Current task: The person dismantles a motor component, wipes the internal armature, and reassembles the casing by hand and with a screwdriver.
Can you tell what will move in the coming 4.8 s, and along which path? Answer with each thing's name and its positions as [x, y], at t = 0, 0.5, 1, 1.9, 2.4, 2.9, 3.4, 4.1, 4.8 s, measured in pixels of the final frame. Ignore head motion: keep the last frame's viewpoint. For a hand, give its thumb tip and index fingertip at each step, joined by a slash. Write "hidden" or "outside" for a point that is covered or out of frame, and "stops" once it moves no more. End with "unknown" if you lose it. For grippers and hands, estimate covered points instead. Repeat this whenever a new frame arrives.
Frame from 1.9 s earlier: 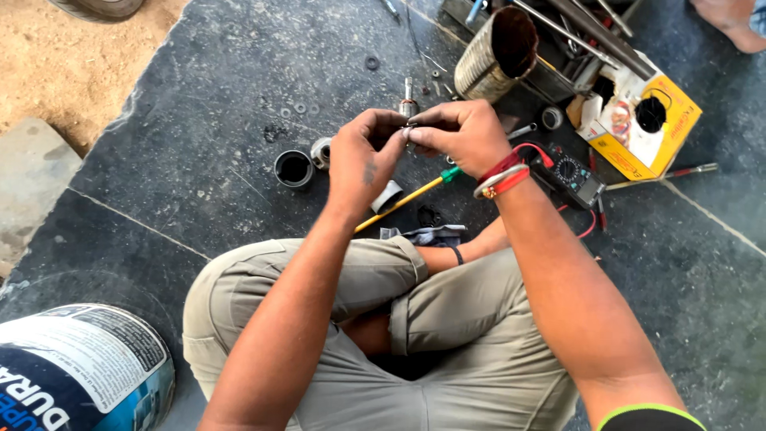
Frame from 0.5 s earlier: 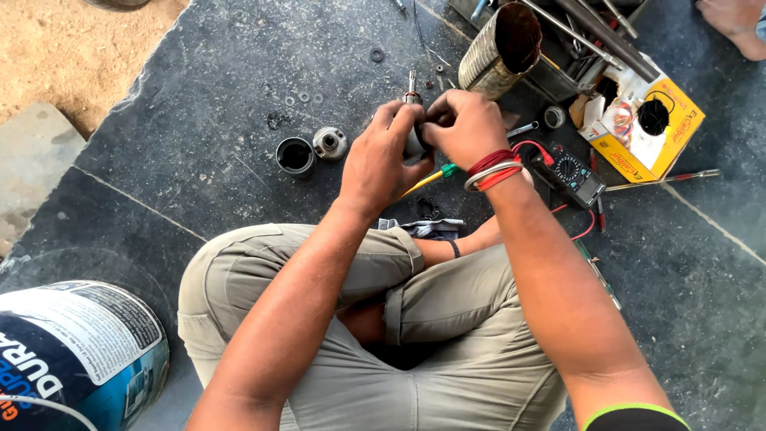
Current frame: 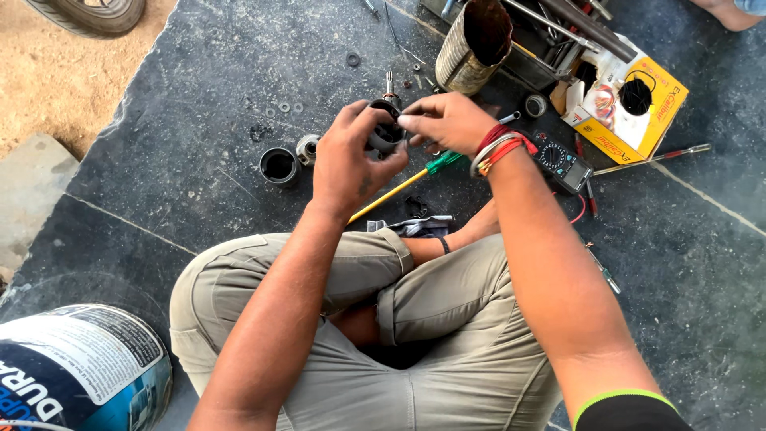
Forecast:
grey metal motor housing: [383, 126] [376, 124] [365, 114] [356, 85] [366, 97] [366, 100] [345, 98] stops
terminal bolt with carbon brush: [401, 122] [405, 127] [400, 115] [386, 75] [398, 95] [393, 95] [383, 100] stops
left hand: [402, 146]/[386, 118] [396, 146]/[385, 117] [387, 137]/[382, 110] [352, 101]/[365, 84] [363, 117]/[378, 102] [366, 118]/[379, 103] [358, 125]/[366, 108] [365, 125]/[370, 107] [367, 128]/[368, 107]
right hand: [406, 123]/[402, 123] [412, 111]/[410, 128] [417, 102]/[414, 118] [406, 111]/[409, 108] [424, 97]/[419, 92] [409, 91]/[411, 81] [397, 103]/[398, 91] [401, 103]/[403, 99] [406, 100]/[407, 90]

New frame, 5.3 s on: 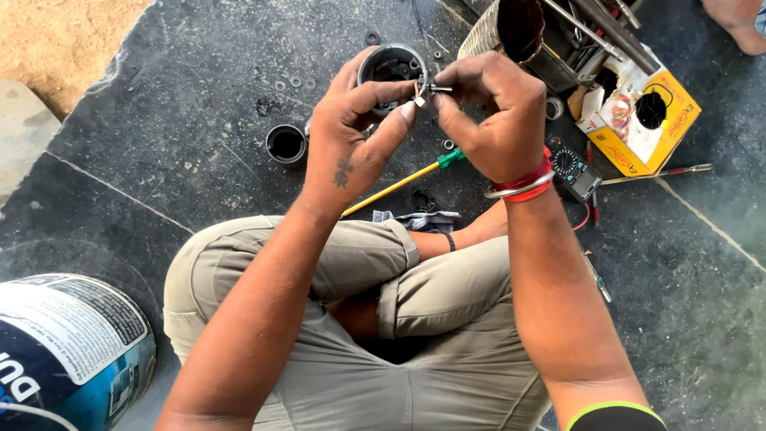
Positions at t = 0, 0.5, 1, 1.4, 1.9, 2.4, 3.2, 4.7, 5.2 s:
grey metal motor housing: [394, 77] [410, 82] [406, 87] [407, 89] [399, 84] [404, 87] [404, 96] [344, 68] [346, 68]
terminal bolt with carbon brush: [439, 89] [426, 71] [421, 109] [417, 105] [414, 115] [418, 124] [420, 128] [334, 41] [335, 42]
left hand: [406, 114]/[411, 87] [382, 86]/[406, 76] [401, 113]/[411, 100] [398, 109]/[410, 100] [404, 121]/[405, 104] [403, 130]/[401, 108] [396, 130]/[401, 107] [319, 63]/[342, 68] [317, 62]/[342, 69]
right hand: [442, 94]/[448, 80] [429, 100]/[437, 73] [429, 102]/[431, 90] [429, 101]/[431, 89] [427, 108]/[423, 90] [429, 109]/[432, 87] [420, 113]/[430, 100] [461, 105]/[465, 102] [435, 84]/[436, 70]

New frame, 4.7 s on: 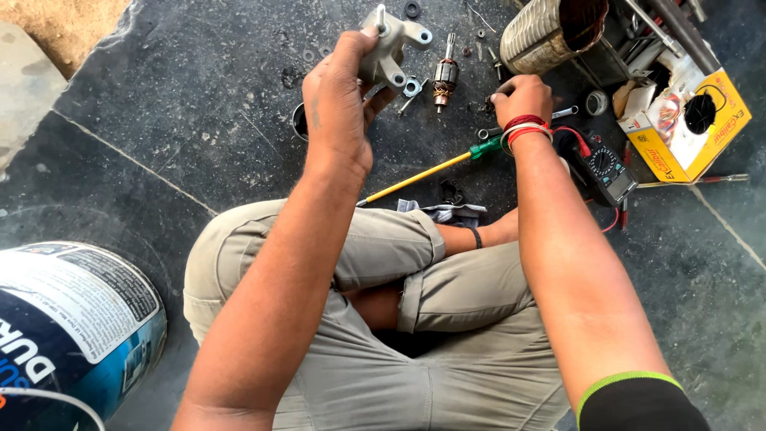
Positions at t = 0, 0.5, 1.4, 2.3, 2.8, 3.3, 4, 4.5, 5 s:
grey metal motor housing: [388, 48] [390, 47] [397, 66] [403, 62] [395, 62] [393, 60] [398, 63] [405, 61] [413, 61]
terminal bolt with carbon brush: [381, 17] [380, 18] [426, 59] [424, 40] [416, 45] [414, 45] [421, 47] [424, 43] [431, 40]
left hand: [364, 40]/[384, 47] [360, 38]/[384, 48] [414, 68]/[410, 73] [413, 61]/[410, 61] [406, 63]/[406, 69] [404, 59]/[403, 69] [412, 66]/[410, 71] [412, 63]/[413, 61] [415, 63]/[416, 61]
right hand: [493, 94]/[498, 92] [469, 70]/[471, 54] [442, 48]/[438, 30] [481, 124]/[491, 113] [482, 123]/[492, 115] [472, 89]/[474, 80] [469, 59]/[470, 58] [446, 33]/[438, 27] [429, 49]/[426, 34]

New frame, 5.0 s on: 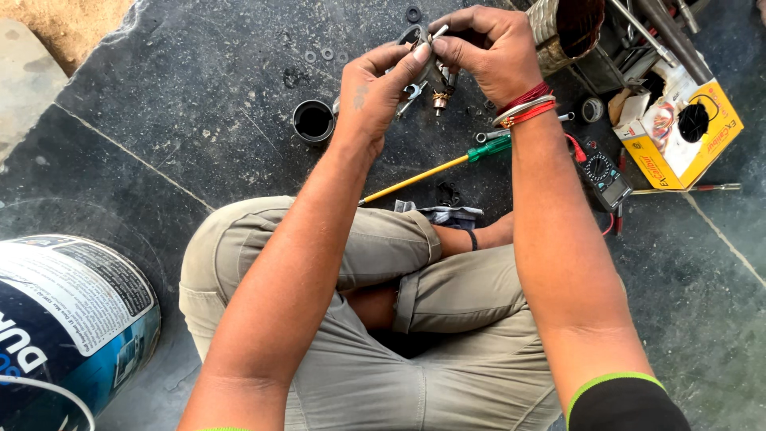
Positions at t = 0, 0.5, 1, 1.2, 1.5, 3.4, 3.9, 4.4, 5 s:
grey metal motor housing: [421, 53] [420, 51] [411, 51] [403, 50] [404, 52] [412, 53] stops
terminal bolt with carbon brush: [439, 32] [439, 27] [428, 24] [422, 24] [418, 25] hidden hidden hidden hidden
left hand: [424, 55]/[424, 54] [425, 56]/[419, 46] [419, 51]/[421, 50] [414, 50]/[416, 49] [411, 47]/[413, 48] [440, 65]/[433, 53] [454, 77]/[439, 50] [451, 82]/[440, 52] [439, 54]/[435, 44]
right hand: [437, 41]/[435, 26] [487, 82]/[487, 86] [487, 105]/[501, 104] [487, 103]/[502, 105] [492, 73]/[498, 77] unknown

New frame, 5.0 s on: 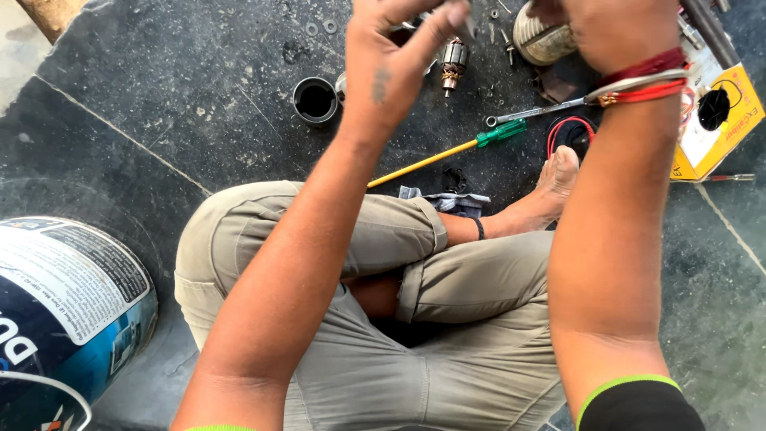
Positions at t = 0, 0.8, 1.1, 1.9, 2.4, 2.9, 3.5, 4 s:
grey metal motor housing: [429, 14] outside outside outside [419, 26] [392, 108] [418, 95] [448, 110]
rusty ribbed tin can: [541, 36] [589, 12] [604, 2] outside [651, 91] stops
terminal bolt with carbon brush: hidden hidden hidden outside outside [401, 79] hidden hidden
left hand: [458, 21]/[454, 9] [441, 2]/outside [441, 2]/outside [438, 3]/outside [413, 44]/[412, 19] [382, 117]/[387, 93] [398, 111]/[409, 79] [424, 109]/[428, 88]

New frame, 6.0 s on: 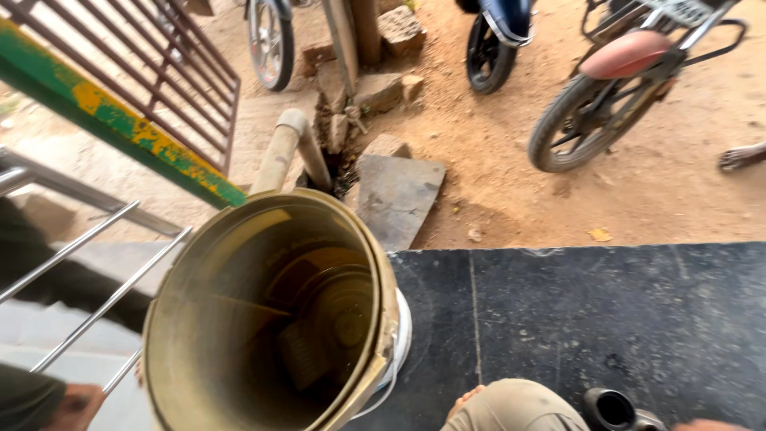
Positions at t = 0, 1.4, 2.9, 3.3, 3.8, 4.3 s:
grey metal motor housing: hidden [683, 393] [680, 390] [677, 388] [677, 379] [661, 372]
left hand: outside [677, 392]/[677, 386] [672, 386]/[670, 379] [671, 384]/[668, 376] [669, 375]/[667, 368] [655, 367]/[652, 361]
right hand: [666, 386]/[737, 388] outside outside outside outside outside

